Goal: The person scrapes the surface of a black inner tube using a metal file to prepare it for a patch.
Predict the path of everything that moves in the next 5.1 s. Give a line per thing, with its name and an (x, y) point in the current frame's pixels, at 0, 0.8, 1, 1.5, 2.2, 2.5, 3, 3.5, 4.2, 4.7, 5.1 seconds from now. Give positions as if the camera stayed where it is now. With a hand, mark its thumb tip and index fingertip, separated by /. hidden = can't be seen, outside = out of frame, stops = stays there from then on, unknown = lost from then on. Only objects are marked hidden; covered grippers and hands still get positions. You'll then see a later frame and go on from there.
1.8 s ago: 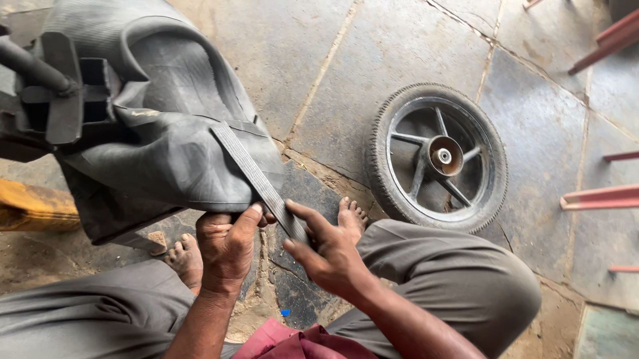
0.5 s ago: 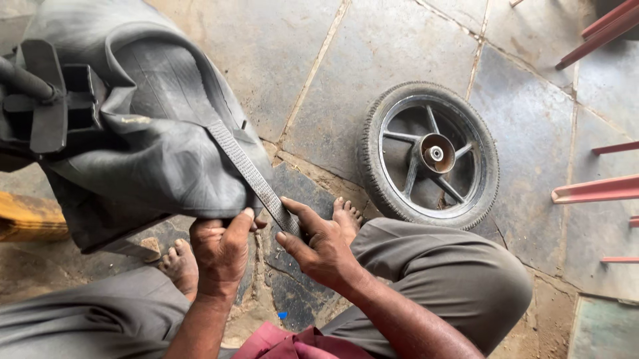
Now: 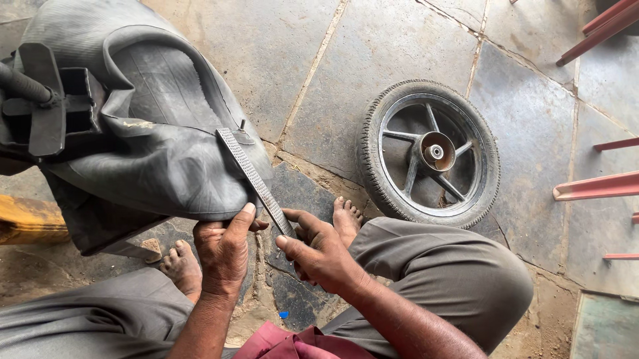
black rubber inner tube: (157, 120) (133, 120) (135, 120) (148, 115) (151, 119) (153, 119) (151, 118) (149, 119) stops
left hand: (249, 209)/(256, 208) (191, 210)/(199, 217) (202, 213)/(208, 218) (245, 209)/(241, 204) (243, 214)/(244, 213) (241, 216)/(243, 214) (246, 211)/(245, 214) (242, 212)/(243, 213) stops
right hand: (279, 241)/(278, 216) (292, 241)/(282, 211) (276, 255)/(274, 217) (282, 247)/(280, 213) (288, 254)/(285, 208) (290, 251)/(288, 208) (286, 253)/(284, 211) (285, 246)/(284, 202) (282, 250)/(282, 209) (282, 248)/(280, 202) (281, 247)/(279, 202)

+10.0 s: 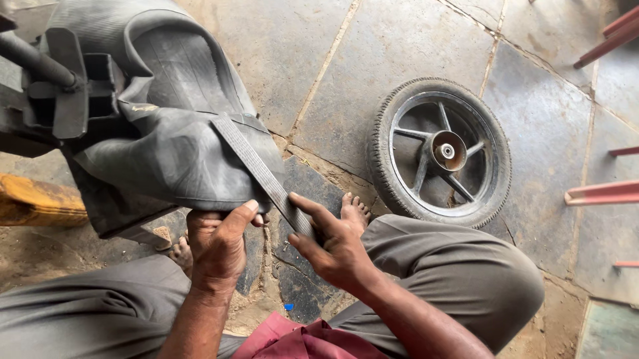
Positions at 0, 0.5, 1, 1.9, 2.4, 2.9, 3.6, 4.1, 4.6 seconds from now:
flat metal file: (265, 178) (261, 172) (270, 177) (269, 194) (280, 184) (267, 186) (268, 181) (268, 181) (263, 173)
right hand: (292, 240)/(293, 198) (290, 236)/(292, 193) (295, 237)/(295, 194) (325, 238)/(291, 216) (315, 235)/(293, 204) (300, 239)/(293, 196) (297, 233)/(290, 189) (299, 232)/(291, 191) (292, 222)/(289, 181)

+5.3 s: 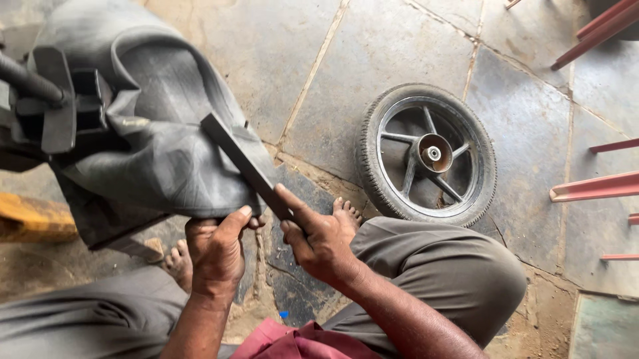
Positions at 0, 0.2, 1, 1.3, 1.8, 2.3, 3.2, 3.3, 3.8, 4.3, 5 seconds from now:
flat metal file: (256, 178) (258, 192) (258, 190) (252, 196) (253, 183) (252, 183) (251, 191) (252, 189) (264, 181) (259, 185) (272, 182)
left hand: (245, 208)/(249, 206) (246, 211)/(249, 206) (245, 211)/(249, 210) (243, 212)/(249, 212) (246, 209)/(254, 209) (244, 210)/(250, 207) (249, 209)/(255, 206) (253, 209)/(262, 209) (253, 209)/(262, 210) (249, 210)/(256, 206) (256, 210)/(259, 211)
right hand: (285, 227)/(282, 186) (290, 239)/(285, 197) (292, 238)/(286, 197) (290, 244)/(282, 203) (288, 230)/(283, 194) (289, 230)/(282, 194) (293, 237)/(284, 200) (294, 235)/(286, 198) (297, 225)/(291, 189) (298, 231)/(291, 197) (291, 230)/(291, 189)

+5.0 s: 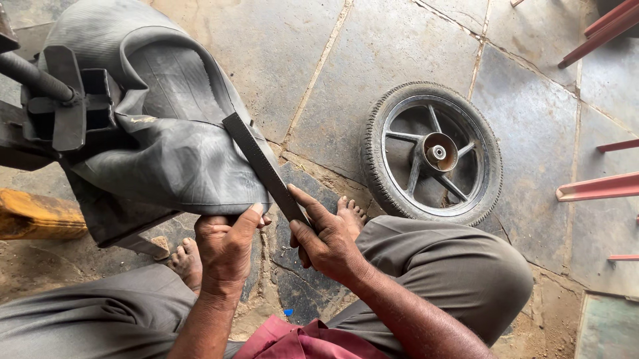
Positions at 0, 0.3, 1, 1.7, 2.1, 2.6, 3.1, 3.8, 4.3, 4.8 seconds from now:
flat metal file: (272, 181) (272, 180) (264, 185) (260, 192) (259, 193) (255, 184) (256, 181) (263, 184) (263, 177) (268, 177)
right hand: (292, 229)/(291, 187) (290, 230)/(289, 194) (282, 248)/(285, 199) (287, 249)/(286, 209) (286, 250)/(286, 209) (285, 243)/(283, 204) (284, 240)/(285, 201) (287, 240)/(289, 201) (286, 235)/(289, 197) (292, 236)/(295, 198)

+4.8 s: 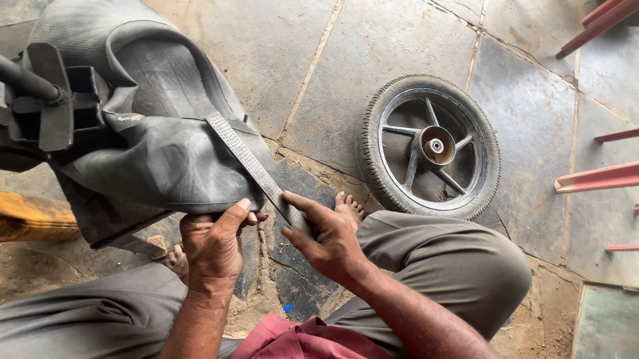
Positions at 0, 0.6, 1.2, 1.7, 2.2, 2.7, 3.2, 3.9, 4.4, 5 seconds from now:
flat metal file: (259, 175) (255, 183) (258, 179) (256, 182) (250, 183) stops

